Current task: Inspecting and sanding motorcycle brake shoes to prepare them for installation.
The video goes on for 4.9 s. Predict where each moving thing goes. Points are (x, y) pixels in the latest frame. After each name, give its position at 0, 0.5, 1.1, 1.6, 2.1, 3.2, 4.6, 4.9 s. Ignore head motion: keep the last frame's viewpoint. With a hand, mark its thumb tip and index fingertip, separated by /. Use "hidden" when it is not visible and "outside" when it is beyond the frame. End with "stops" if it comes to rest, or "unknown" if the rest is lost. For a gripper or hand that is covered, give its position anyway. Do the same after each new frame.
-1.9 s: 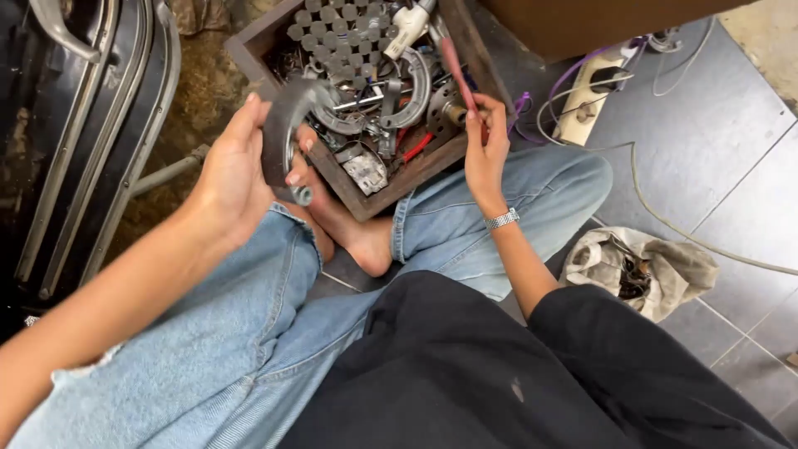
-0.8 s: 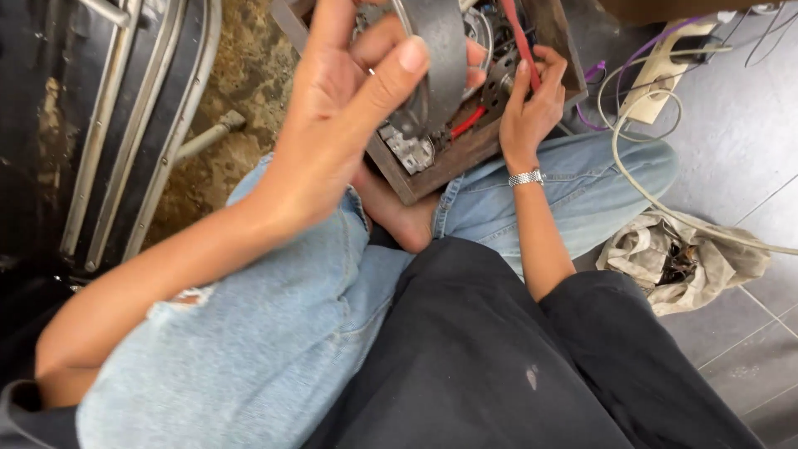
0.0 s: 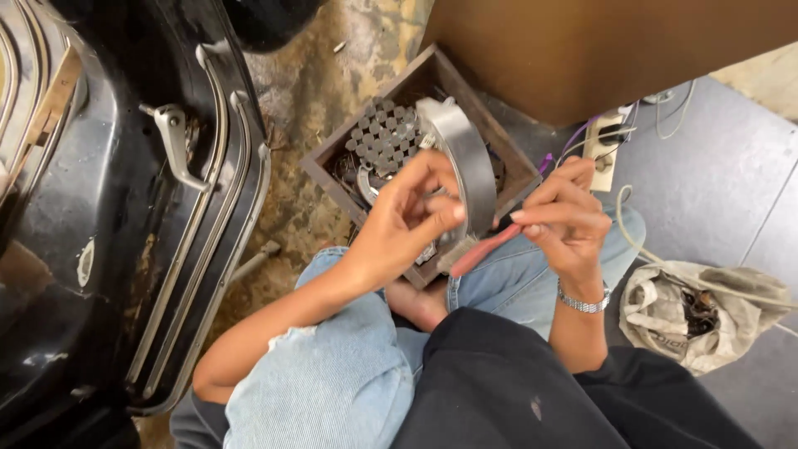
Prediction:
curved silver brake shoe: (470, 168) (488, 219) (485, 221) (486, 218) (480, 217) (461, 218) (455, 210) (466, 212)
red-handled wire brush: (480, 251) (542, 195) (535, 187) (528, 164) (514, 177) (517, 166) stops
left hand: (463, 216)/(458, 179) (462, 247)/(475, 210) (456, 245)/(470, 211) (460, 247)/(471, 214) (454, 248)/(467, 212) (440, 241)/(449, 212) (443, 235)/(447, 206) (456, 233)/(474, 163)
right hand: (519, 228)/(516, 223) (570, 194)/(565, 183) (558, 205)/(553, 190) (551, 189)/(549, 176) (498, 178)/(502, 163) (466, 188)/(469, 190) (476, 194)/(480, 197) (477, 186)/(475, 181)

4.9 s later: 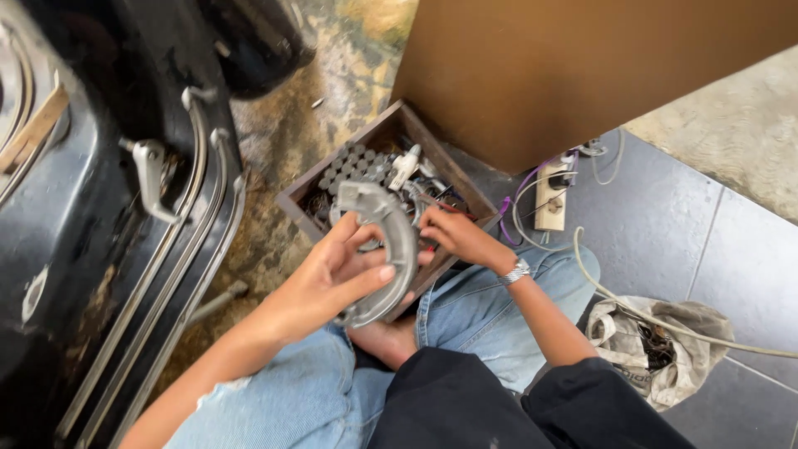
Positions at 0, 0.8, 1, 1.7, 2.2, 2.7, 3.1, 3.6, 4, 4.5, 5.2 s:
curved silver brake shoe: (398, 256) (405, 310) (398, 307) (380, 353) (388, 367) (382, 366) (383, 365) (383, 364) (384, 363) (393, 356) (391, 360)
small dark sandpaper strip: hidden (463, 214) (440, 226) (440, 244) (430, 241) (418, 245) (414, 247) (409, 244) (408, 251) stops
left hand: (390, 276)/(400, 214) (384, 276)/(419, 219) (381, 285)/(352, 182) (388, 308)/(417, 214) (397, 338)/(410, 215) (390, 332)/(409, 226) (394, 331)/(412, 226) (393, 335)/(403, 221) (395, 333)/(401, 235) (403, 326)/(403, 235) (406, 334)/(407, 236)
right hand: (427, 235)/(424, 231) (466, 207)/(464, 196) (445, 224)/(445, 210) (451, 238)/(451, 235) (437, 233)/(439, 233) (421, 236)/(420, 242) (417, 241)/(415, 244) (415, 236)/(408, 235) (417, 243)/(407, 244) stops

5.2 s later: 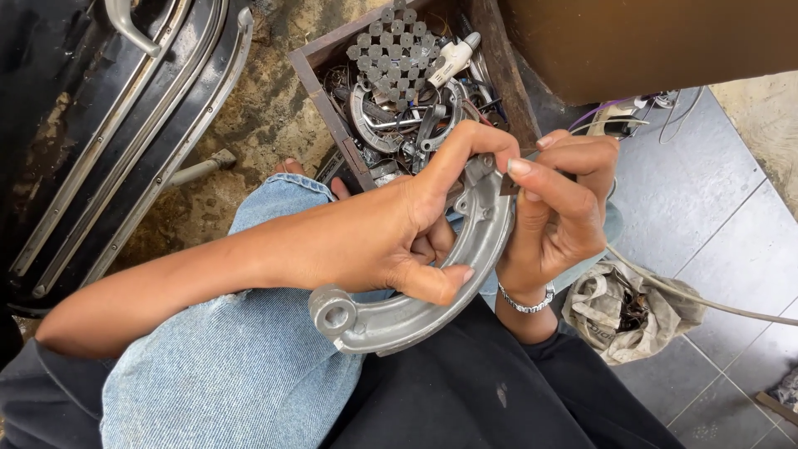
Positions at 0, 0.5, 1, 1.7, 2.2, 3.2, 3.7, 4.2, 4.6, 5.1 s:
curved silver brake shoe: (439, 312) (442, 317) (433, 336) (433, 327) (419, 342) (403, 317) (399, 316) stops
small dark sandpaper strip: (510, 182) (530, 183) (553, 177) (525, 162) (515, 181) (586, 181) (570, 190) (567, 186) (560, 190) (567, 182)
left hand: (462, 283)/(506, 159) (458, 285)/(514, 174) (444, 313)/(548, 126) (448, 310)/(506, 175) (455, 321)/(496, 194) (479, 258)/(518, 206) (479, 260)/(512, 218) (472, 255)/(512, 187) (470, 261)/(509, 206) (470, 253)/(506, 199)
right hand: (521, 174)/(511, 173) (545, 178)/(533, 173) (568, 182)/(565, 166) (529, 175)/(521, 174) (527, 185)/(513, 167) (531, 181)/(519, 177) (526, 184)/(509, 186) (522, 177)/(507, 183) (515, 187)/(502, 186) (519, 175)/(513, 171)

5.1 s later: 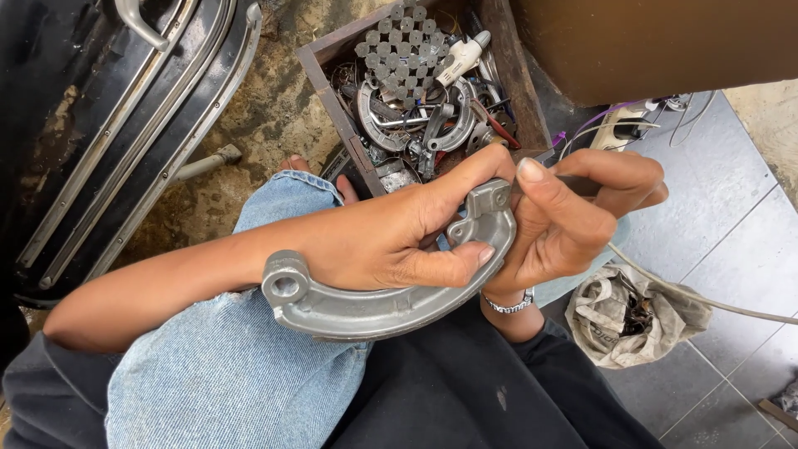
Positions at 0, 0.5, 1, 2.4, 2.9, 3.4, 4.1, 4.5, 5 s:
curved silver brake shoe: (399, 311) (397, 312) (402, 316) (405, 317) (404, 325) (394, 315) (391, 318) (383, 315) (382, 310)
small dark sandpaper strip: (576, 186) (571, 193) (536, 180) (554, 198) (540, 218) (526, 213) (524, 207) (514, 208) (515, 189)
left hand: (475, 255)/(513, 201) (473, 258)/(512, 200) (482, 264)/(500, 227) (486, 261)/(511, 215) (494, 272)/(528, 259) (491, 257)/(507, 269) (495, 252)/(489, 267) (489, 250)/(472, 264) (487, 242)/(479, 251)
right hand: (527, 178)/(521, 174) (522, 181)/(510, 189) (567, 179)/(550, 164) (566, 189)/(623, 171) (545, 210)/(562, 205) (536, 202)/(533, 197) (534, 208)/(534, 183) (521, 201)/(516, 183) (515, 196)/(519, 165)

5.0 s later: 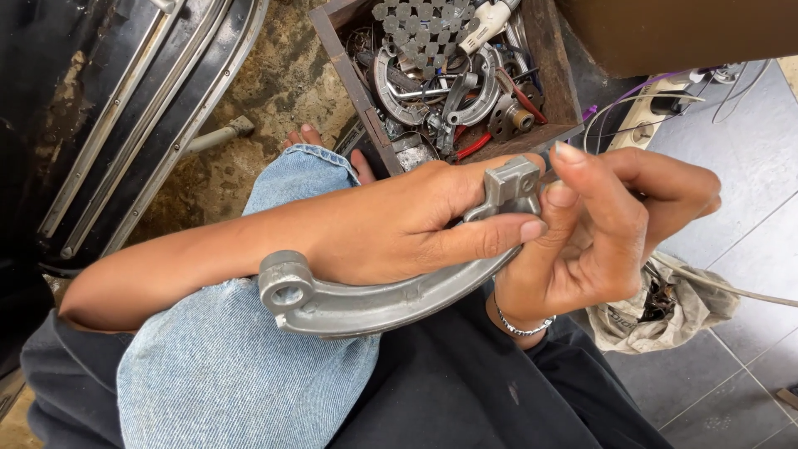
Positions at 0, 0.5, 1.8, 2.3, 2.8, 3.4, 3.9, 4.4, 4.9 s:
curved silver brake shoe: (399, 303) (397, 303) (397, 304) (391, 282) (378, 282) (439, 284) (438, 236) (486, 236) (479, 199)
small dark sandpaper strip: (551, 175) (547, 173) (554, 168) hidden hidden (569, 200) (499, 198) (514, 206) hidden
left hand: (518, 235)/(506, 242) (515, 232)/(510, 235) (521, 233)/(518, 240) (495, 215)/(485, 223) (476, 223)/(460, 230) (536, 221)/(518, 201) (529, 190)/(496, 108) (540, 192)/(530, 109) (231, 273)/(120, 250)
right hand: (551, 182)/(558, 147) (558, 176)/(554, 147) (557, 172)/(558, 138) (533, 162)/(518, 132) (523, 195)/(519, 169) (574, 212)/(577, 152) (477, 183)/(480, 160) (485, 188)/(486, 155) (489, 177)/(484, 160)

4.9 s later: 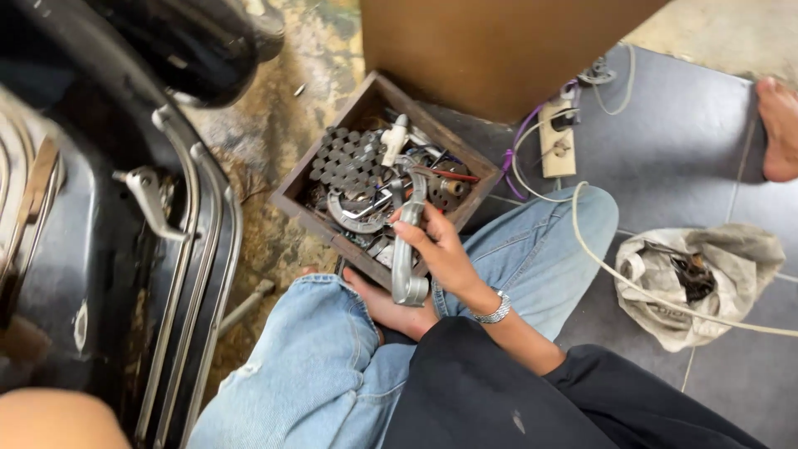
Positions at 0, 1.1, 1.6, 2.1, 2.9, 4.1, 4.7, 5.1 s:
curved silver brake shoe: (404, 247) (410, 241) (352, 231) (218, 233) (282, 284) (269, 291) (274, 289) (266, 284)
small dark sandpaper strip: hidden hidden (388, 197) (443, 177) (429, 186) (395, 187) (404, 200) (396, 187)
left hand: (221, 368)/(132, 361) (271, 260)/(325, 253) (402, 244)/(381, 180) (314, 217)/(235, 73) (335, 292)/(364, 171) (322, 294)/(345, 185) (322, 296)/(351, 199) (326, 289)/(349, 187)
right hand: (400, 229)/(394, 219) (404, 224)/(394, 219) (349, 204)/(356, 193) (477, 186)/(427, 131) (438, 195)/(436, 174) (393, 190)/(386, 170) (399, 206)/(395, 185) (397, 191)/(385, 170)

